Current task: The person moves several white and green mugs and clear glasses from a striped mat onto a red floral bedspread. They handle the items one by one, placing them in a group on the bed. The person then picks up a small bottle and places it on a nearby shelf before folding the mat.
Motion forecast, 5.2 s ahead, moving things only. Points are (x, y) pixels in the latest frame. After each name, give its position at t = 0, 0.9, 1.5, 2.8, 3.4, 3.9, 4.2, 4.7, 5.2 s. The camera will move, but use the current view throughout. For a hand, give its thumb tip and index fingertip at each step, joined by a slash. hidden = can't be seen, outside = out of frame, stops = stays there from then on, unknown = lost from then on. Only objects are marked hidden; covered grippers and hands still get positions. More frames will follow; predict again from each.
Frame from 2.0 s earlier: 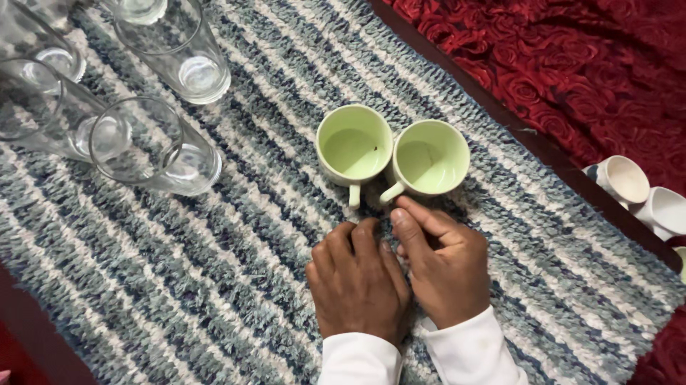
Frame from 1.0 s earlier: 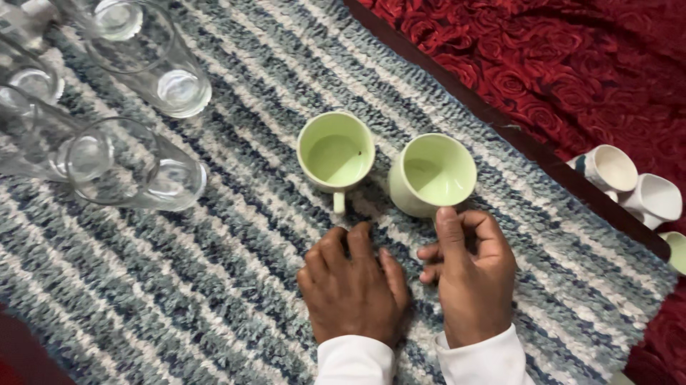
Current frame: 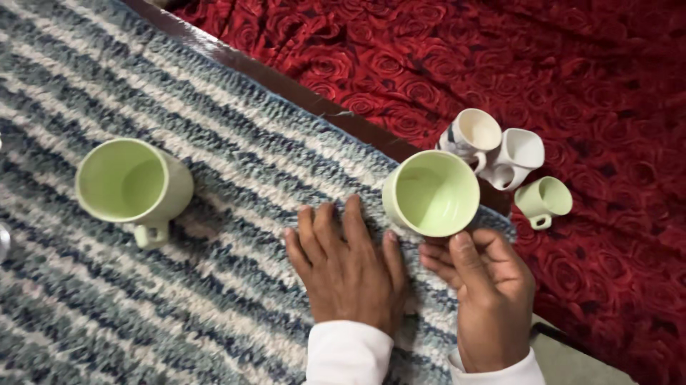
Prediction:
light green mug: (432, 195) (604, 183) (555, 202) (545, 198) (551, 172) stops
left hand: (390, 234)/(348, 197) (497, 206)/(464, 172) (494, 203)/(464, 165) (498, 202)/(461, 165) (493, 196)/(451, 157) (396, 228)/(338, 193) (311, 251)/(235, 223) (122, 309)/(41, 296) (32, 326)/outside
right hand: (462, 237)/(449, 236) (621, 225)/(603, 224) (562, 230)/(550, 231) (568, 224)/(560, 225) (601, 201)/(597, 199) (469, 194)/(473, 175) (388, 208)/(393, 183) (239, 244)/(260, 207) (133, 273)/(156, 240)

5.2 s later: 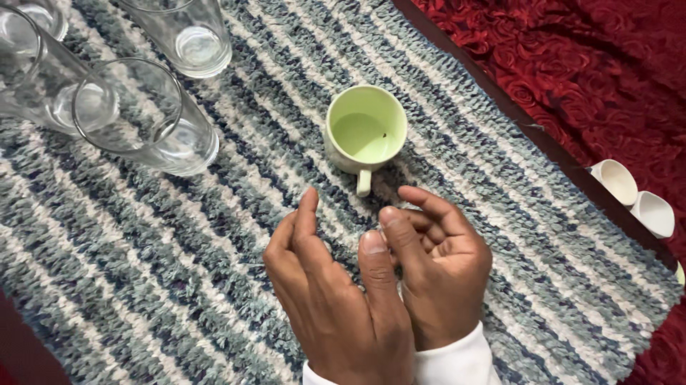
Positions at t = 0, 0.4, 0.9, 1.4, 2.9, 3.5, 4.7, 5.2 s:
light green mug: (366, 130) (366, 130) (376, 138) (387, 173) outside outside outside (667, 304)
left hand: (369, 234)/(307, 196) (359, 229)/(307, 194) (362, 225)/(308, 191) (389, 228)/(334, 195) outside outside outside outside
right hand: (390, 217)/(401, 194) (358, 201)/(367, 190) (372, 193)/(368, 199) (426, 210)/(405, 217) outside outside outside/(669, 329) (683, 332)/(678, 342)

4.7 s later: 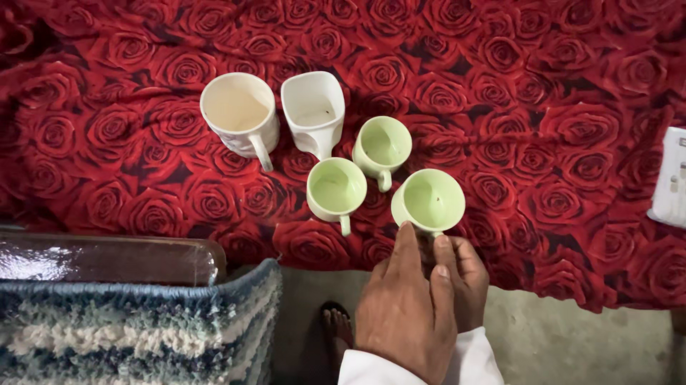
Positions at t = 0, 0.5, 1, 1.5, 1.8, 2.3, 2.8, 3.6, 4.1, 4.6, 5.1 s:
light green mug: (429, 202) (431, 204) (465, 210) stops
left hand: (443, 271)/(401, 224) (443, 270)/(398, 227) (465, 295)/(394, 228) outside/(248, 361) outside unknown
right hand: (445, 243)/(431, 246) (444, 237)/(455, 240) (464, 263)/(502, 249) outside/(513, 357) outside outside unknown

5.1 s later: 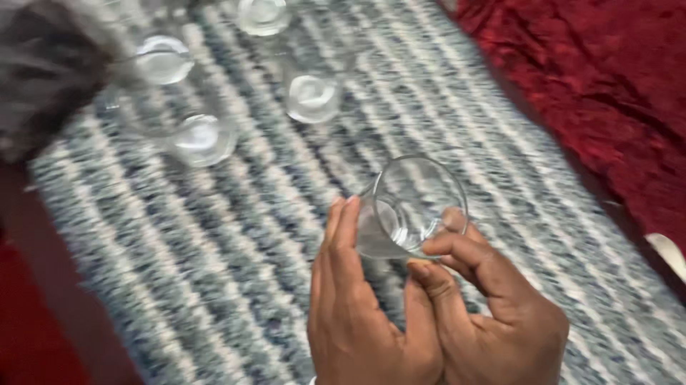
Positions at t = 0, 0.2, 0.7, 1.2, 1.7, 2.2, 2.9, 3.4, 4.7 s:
clear drinking glass: (411, 209) (493, 227) outside outside outside outside outside outside outside
left hand: (413, 272)/(347, 202) (495, 293)/(432, 213) outside/(674, 269) outside outside outside outside outside outside
right hand: (420, 264)/(432, 245) (493, 284)/(509, 261) outside outside outside outside outside outside outside

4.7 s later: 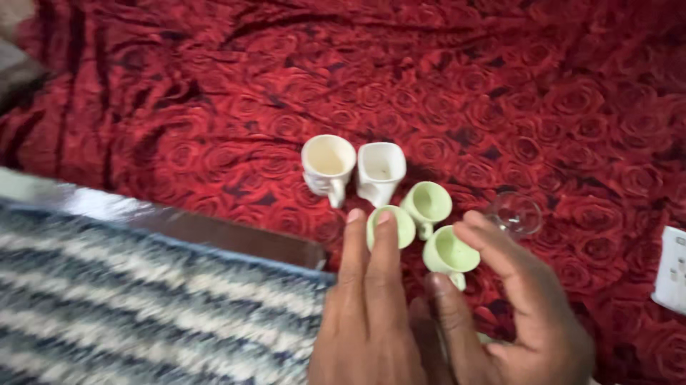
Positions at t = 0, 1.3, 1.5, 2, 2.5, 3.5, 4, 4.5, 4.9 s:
left hand: (411, 296)/(378, 222) outside outside unknown
right hand: (439, 274)/(468, 227) outside outside outside outside unknown

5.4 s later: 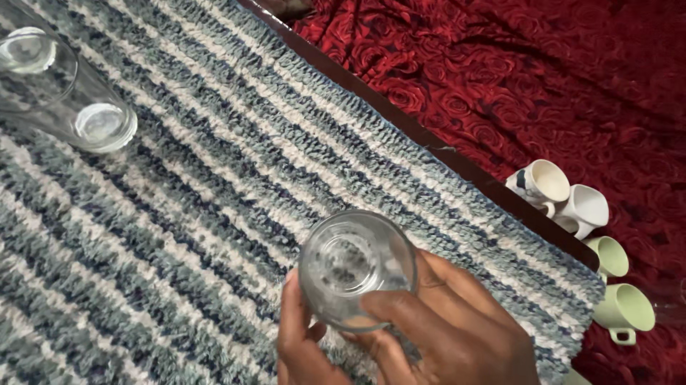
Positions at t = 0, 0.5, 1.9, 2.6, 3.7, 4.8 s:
clear drinking glass: (356, 269) (402, 297) outside outside outside outside
left hand: (377, 329)/(292, 289) (350, 316)/(337, 275) outside outside/(677, 303) outside/(659, 301) outside
right hand: (360, 329)/(371, 305) (424, 353)/(425, 336) outside outside (675, 344)/outside outside

